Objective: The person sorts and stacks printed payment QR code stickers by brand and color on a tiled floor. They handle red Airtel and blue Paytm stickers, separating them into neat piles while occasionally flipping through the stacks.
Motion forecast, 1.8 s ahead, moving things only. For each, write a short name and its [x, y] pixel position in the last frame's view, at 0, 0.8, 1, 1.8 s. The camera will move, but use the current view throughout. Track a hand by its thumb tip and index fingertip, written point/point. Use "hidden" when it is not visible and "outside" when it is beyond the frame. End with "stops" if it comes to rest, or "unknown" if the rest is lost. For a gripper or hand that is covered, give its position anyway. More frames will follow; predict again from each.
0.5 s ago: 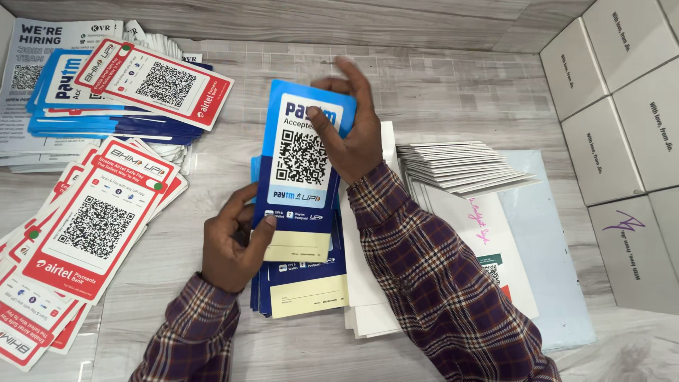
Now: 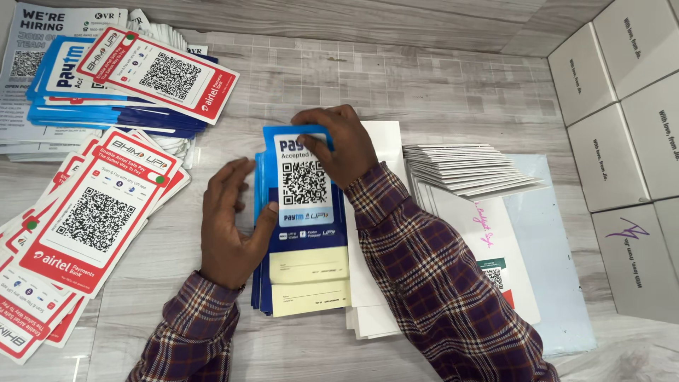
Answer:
blue Paytm QR sticker: [306, 204] [307, 227] stops
red Airtel QR sticker: [158, 74] [158, 74] [159, 73] [258, 105]
left hand: [272, 206]/[251, 165] [241, 132]/[228, 104] [224, 115]/[186, 93] [221, 155]/[230, 146]
right hand: [298, 141]/[298, 122] [296, 154]/[296, 142] [296, 155]/[295, 137] [315, 110]/[317, 82]

